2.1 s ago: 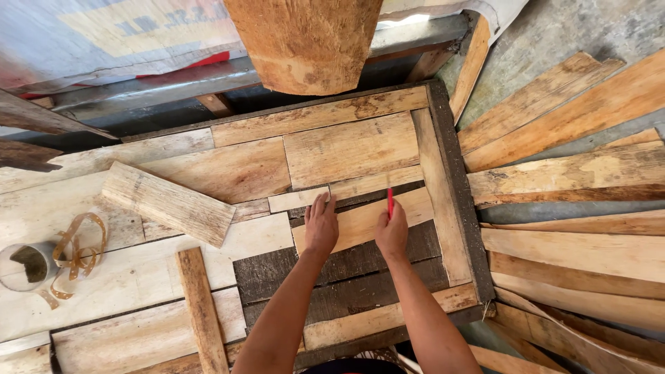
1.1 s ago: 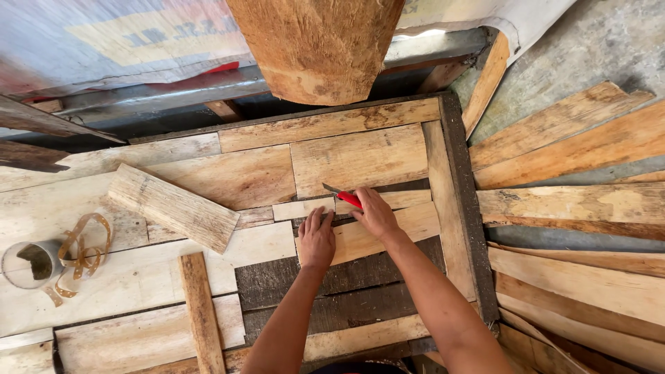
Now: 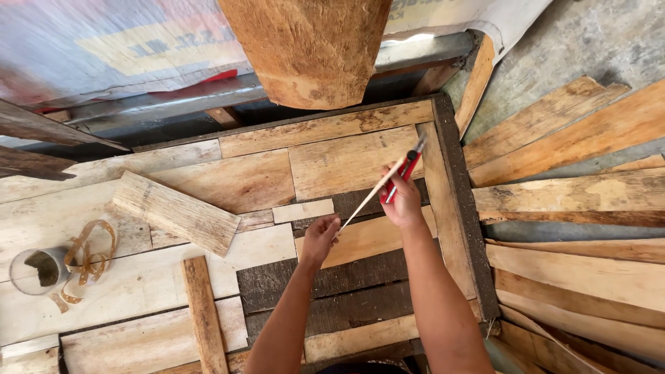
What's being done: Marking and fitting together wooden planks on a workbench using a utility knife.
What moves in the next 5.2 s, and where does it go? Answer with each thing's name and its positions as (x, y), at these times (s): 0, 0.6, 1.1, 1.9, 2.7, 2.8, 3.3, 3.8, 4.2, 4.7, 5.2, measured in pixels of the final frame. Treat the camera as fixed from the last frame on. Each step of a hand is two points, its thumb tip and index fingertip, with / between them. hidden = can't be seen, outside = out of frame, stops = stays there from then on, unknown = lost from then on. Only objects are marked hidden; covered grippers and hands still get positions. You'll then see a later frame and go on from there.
red utility knife: (407, 166) (424, 199) (431, 195) (436, 199) (434, 199) (433, 199) (406, 201) (394, 200) (378, 191) (360, 177) (360, 175)
narrow pale wood strip: (371, 195) (361, 204) (367, 203) (379, 196) stops
left hand: (332, 218)/(338, 218) (322, 217)/(315, 209) (325, 215)/(320, 207) (336, 211)/(330, 202) (330, 212)/(326, 202) (330, 212)/(327, 203) (336, 220)/(334, 207) (335, 218)/(333, 206) (337, 214)/(334, 201) (337, 200)/(333, 177) (337, 201)/(332, 178)
right hand: (393, 171)/(392, 165) (412, 195)/(412, 190) (415, 197)/(419, 192) (420, 199)/(423, 193) (419, 200)/(422, 194) (419, 200)/(422, 194) (399, 205)/(401, 197) (391, 207)/(396, 194) (381, 206)/(381, 185) (368, 191)/(366, 172) (368, 189)/(367, 171)

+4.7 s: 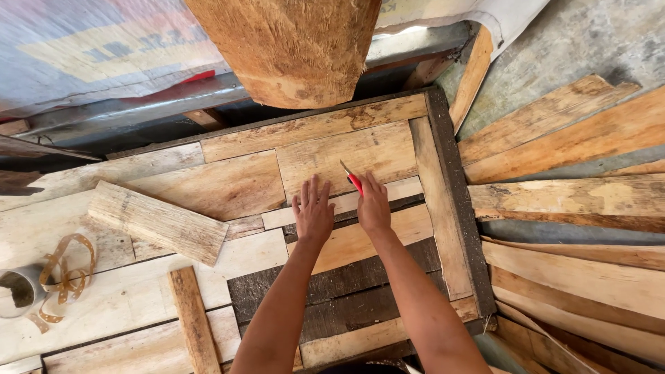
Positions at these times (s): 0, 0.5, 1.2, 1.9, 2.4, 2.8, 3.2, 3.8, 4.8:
red utility knife: (354, 180) (354, 178) (356, 182) (352, 201) (354, 196) (352, 197) (381, 233) (422, 213) (433, 198)
narrow pale wood strip: (375, 194) (372, 196) (372, 197) (376, 194) (376, 196) (371, 184) (365, 217) (351, 201) (371, 196)
left hand: (331, 205)/(326, 181) (332, 206)/(326, 181) (311, 205)/(319, 181) (312, 208)/(323, 188) (313, 206)/(324, 189) (316, 208)/(323, 189) (332, 192)/(330, 183) (313, 210)/(299, 208) (329, 212)/(325, 211)
right hand: (363, 195)/(361, 175) (363, 193)/(362, 174) (364, 194)/(363, 176) (362, 214)/(357, 194) (366, 203)/(363, 192) (359, 201)/(362, 190) (366, 233)/(374, 223) (415, 203)/(413, 198) (421, 198)/(426, 187)

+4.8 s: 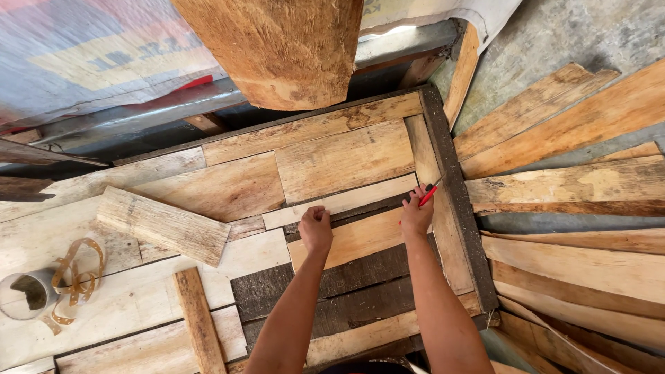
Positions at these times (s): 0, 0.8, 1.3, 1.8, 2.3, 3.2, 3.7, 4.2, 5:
red utility knife: (428, 194) (423, 194) (420, 196) (414, 198) (365, 212) (337, 250) (334, 249) (333, 239) (333, 235)
left hand: (327, 211)/(323, 210) (333, 216)/(323, 200) (330, 223)/(324, 210) (331, 233)/(326, 218) (331, 237)/(330, 216) (288, 267)/(286, 255) (291, 265)/(288, 260) (289, 254)/(286, 247) (289, 253)/(288, 248)
right hand: (416, 194)/(421, 184) (413, 191)/(416, 184) (411, 195)/(414, 187) (407, 200)/(409, 189) (363, 220)/(365, 206) (345, 279)/(336, 236) (344, 274)/(333, 235) (341, 263)/(332, 226) (342, 261)/(332, 221)

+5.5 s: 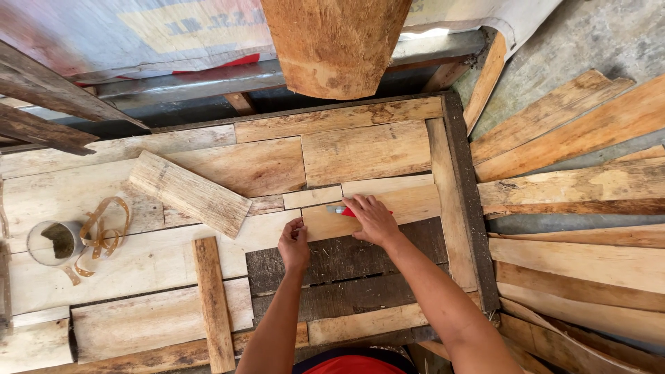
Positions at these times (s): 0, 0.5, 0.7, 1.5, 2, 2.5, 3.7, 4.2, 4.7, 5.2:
red utility knife: (347, 211) (346, 216) (347, 214) (397, 189) (395, 184) (395, 185) (409, 184) (412, 185) (410, 189) (359, 231)
left hand: (305, 227)/(302, 220) (303, 227)/(301, 221) (303, 227)/(302, 221) (352, 215)/(349, 191) (358, 216)/(352, 190) (361, 234)/(355, 192) (362, 226)/(359, 196) (361, 224)/(361, 197) (357, 233)/(351, 210) (303, 258)/(295, 245)
right hand: (355, 238)/(345, 198) (355, 240)/(345, 203) (356, 237)/(346, 202) (398, 202)/(405, 178) (398, 195)/(404, 172) (397, 196)/(404, 174) (407, 197)/(420, 175) (411, 198)/(423, 177) (408, 202)/(418, 180) (361, 237)/(360, 221)

